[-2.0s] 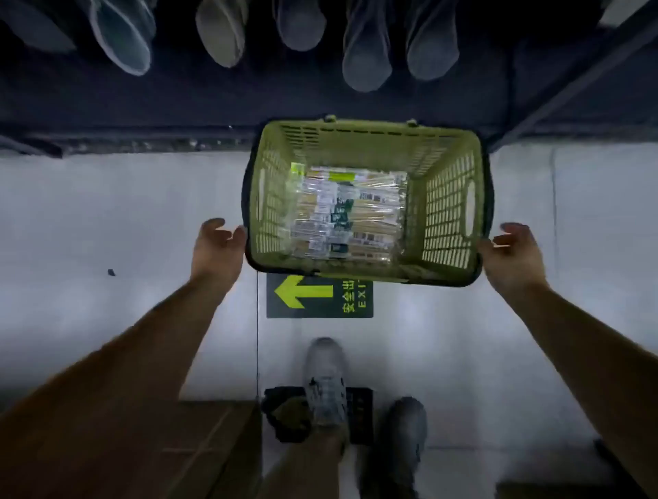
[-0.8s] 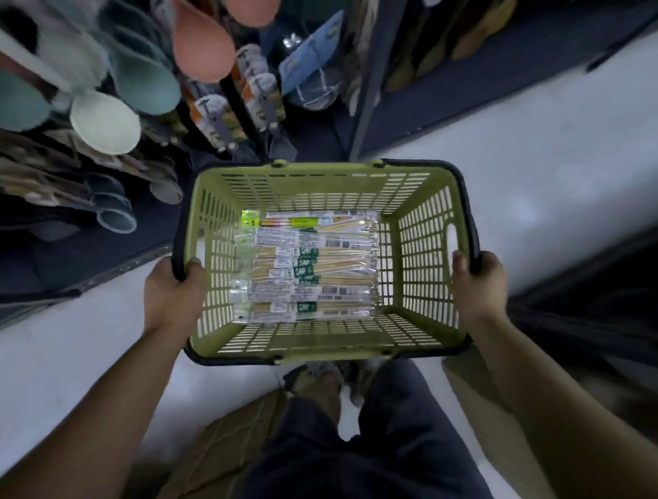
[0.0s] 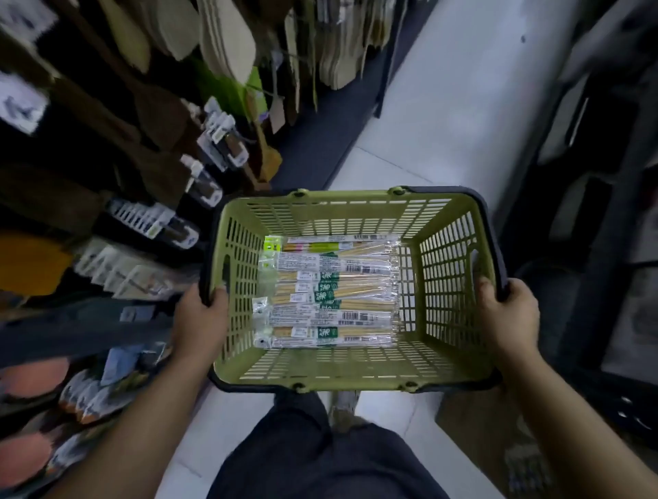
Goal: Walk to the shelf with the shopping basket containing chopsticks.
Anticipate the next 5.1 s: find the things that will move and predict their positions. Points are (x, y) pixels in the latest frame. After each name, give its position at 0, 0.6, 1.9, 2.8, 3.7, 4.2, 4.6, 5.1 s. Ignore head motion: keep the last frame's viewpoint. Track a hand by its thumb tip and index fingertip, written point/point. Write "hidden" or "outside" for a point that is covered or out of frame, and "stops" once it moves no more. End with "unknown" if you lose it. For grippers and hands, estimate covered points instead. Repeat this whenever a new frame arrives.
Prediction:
green plastic shopping basket: (352, 290) (451, 103) outside outside outside outside outside outside
bunch of packaged chopsticks: (327, 293) (434, 82) outside outside outside outside outside outside
left hand: (219, 288)/(221, 298) (358, 38)/(346, 60) outside outside outside outside outside outside
right hand: (485, 278)/(483, 290) (579, 100)/(574, 118) outside outside outside outside outside outside

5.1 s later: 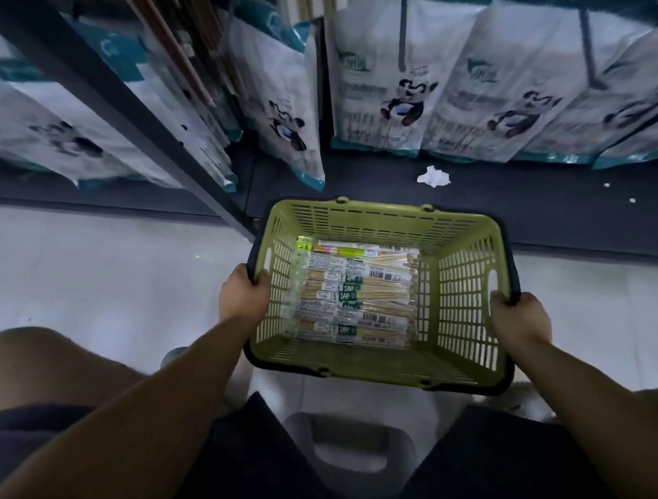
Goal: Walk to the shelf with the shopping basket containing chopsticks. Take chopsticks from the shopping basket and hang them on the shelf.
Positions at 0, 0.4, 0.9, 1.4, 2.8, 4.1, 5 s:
bunch of packaged chopsticks: (352, 293) (346, 300) (343, 304) (343, 293) (268, 284) (263, 289) (281, 295)
left hand: (261, 271)/(257, 283) (260, 274)/(256, 285) (261, 274)/(257, 285) (266, 271)/(258, 284) (273, 261)/(282, 276) (271, 262)/(269, 269) (294, 257)/(293, 254)
right hand: (497, 294)/(503, 309) (482, 300)/(508, 303) (371, 307)/(372, 311) (355, 290)/(358, 273) (342, 293)/(343, 270) (337, 316)/(344, 280) (326, 277)/(327, 277)

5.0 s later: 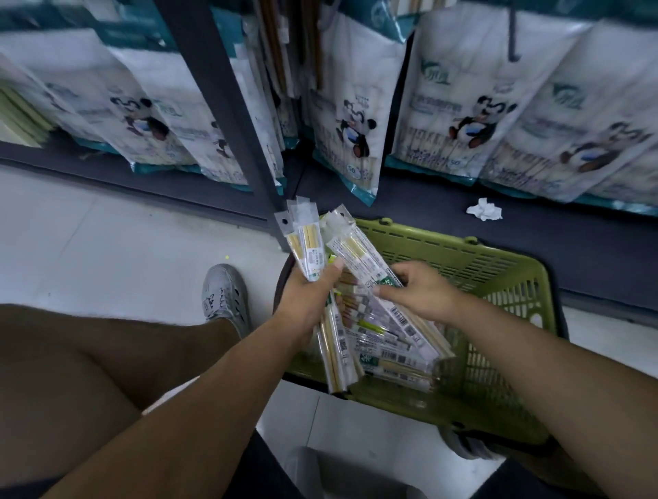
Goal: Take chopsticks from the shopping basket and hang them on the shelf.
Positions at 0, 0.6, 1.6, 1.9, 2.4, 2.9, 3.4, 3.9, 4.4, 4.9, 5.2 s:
bunch of packaged chopsticks: (322, 298) (378, 173) outside outside outside outside outside outside outside outside outside
left hand: (342, 260)/(338, 259) (413, 136)/(407, 119) outside outside outside outside outside outside unknown
right hand: (369, 289)/(370, 290) (409, 178)/(417, 205) outside unknown

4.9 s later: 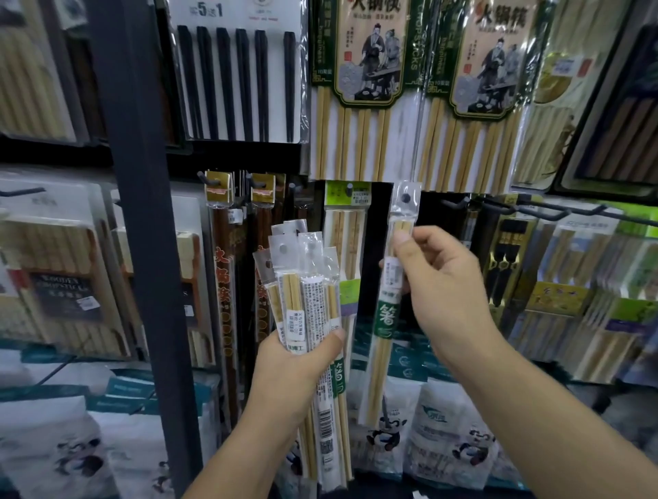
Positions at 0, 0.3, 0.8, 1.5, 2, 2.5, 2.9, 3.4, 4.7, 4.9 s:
bunch of packaged chopsticks: (311, 355) (313, 357) (319, 353) (319, 351) (320, 351) (330, 354) (321, 353) (325, 352) (319, 351) (330, 351)
clear pack of bamboo chopsticks: (389, 303) (393, 314) (399, 277) (387, 288) (378, 297) hidden hidden hidden hidden hidden
clear pack of bamboo chopsticks: hidden hidden hidden (395, 312) (393, 300) (383, 300) (383, 300) (383, 300) hidden hidden
clear pack of bamboo chopsticks: hidden hidden hidden hidden hidden (363, 350) (401, 322) (395, 306) hidden hidden
clear pack of bamboo chopsticks: hidden hidden hidden hidden hidden hidden hidden hidden (397, 325) (389, 338)
clear pack of bamboo chopsticks: hidden hidden hidden hidden hidden hidden hidden hidden (381, 307) (372, 317)
left hand: (344, 327)/(336, 306) (343, 329)/(335, 308) (354, 328)/(346, 307) (355, 324)/(341, 297) (355, 325)/(342, 302) (373, 331)/(361, 302) (353, 332)/(348, 320) (363, 330)/(348, 311) (352, 325)/(352, 327) (373, 327)/(363, 320)
right hand: (397, 231)/(385, 247) (404, 226)/(390, 250) (400, 251)/(410, 259) (408, 220)/(395, 241) (397, 236)/(395, 261) (354, 283)/(349, 292) (408, 223)/(396, 245) (402, 238)/(394, 263) (402, 237)/(396, 251) (387, 250)/(384, 265)

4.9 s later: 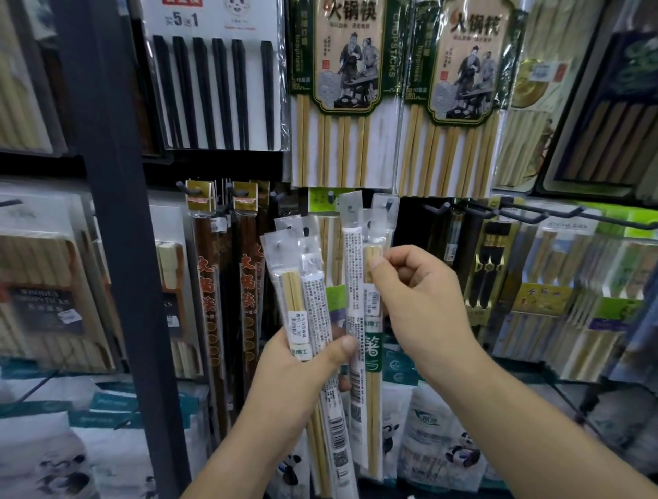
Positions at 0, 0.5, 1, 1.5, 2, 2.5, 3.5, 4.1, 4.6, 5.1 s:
bunch of packaged chopsticks: (314, 360) (319, 359) (317, 358) (312, 363) (306, 362) (299, 360) (297, 364) (299, 367) (299, 365) (305, 363)
clear pack of bamboo chopsticks: (373, 345) (362, 354) (364, 360) (367, 362) (348, 368) (346, 374) (373, 329) (380, 327) (369, 304) (365, 311)
clear pack of bamboo chopsticks: (356, 324) (344, 335) (343, 336) (339, 342) (320, 376) (313, 349) (310, 370) (313, 373) (313, 375) (337, 363)
left hand: (356, 335)/(347, 327) (352, 342)/(347, 327) (351, 344)/(348, 324) (348, 347)/(353, 347) (334, 330)/(335, 348) (334, 323)/(338, 312) (323, 325)/(322, 358) (332, 336)/(322, 361) (330, 334)/(327, 359) (349, 339)/(346, 331)
right hand: (369, 257)/(367, 272) (362, 263)/(358, 275) (365, 262)/(359, 266) (359, 273)/(357, 273) (339, 310)/(344, 282) (337, 329)/(342, 309) (384, 234)/(373, 252) (387, 208)/(385, 246) (376, 234)/(387, 262) (356, 257)/(352, 270)

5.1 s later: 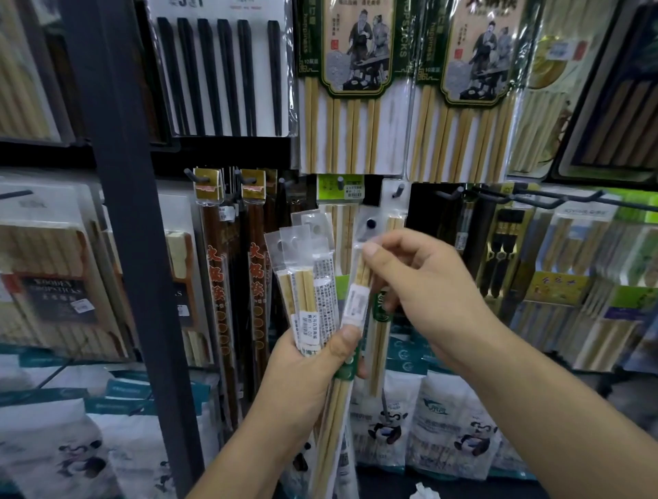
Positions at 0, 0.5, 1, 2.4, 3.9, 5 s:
clear pack of bamboo chopsticks: (349, 350) (388, 315) (399, 307) hidden hidden hidden
clear pack of bamboo chopsticks: hidden hidden hidden (373, 328) (399, 296) hidden
clear pack of bamboo chopsticks: hidden hidden hidden (348, 312) (350, 322) (381, 286)
left hand: (361, 326)/(356, 318) (342, 325)/(345, 328) (342, 322)/(339, 307) (358, 325)/(346, 302) (359, 321)/(343, 298) (355, 323)/(361, 319)
right hand: (366, 244)/(362, 257) (403, 196)/(391, 227) (402, 202)/(400, 238) (395, 199)/(393, 210) (378, 231)/(361, 258) (393, 223)/(402, 256)

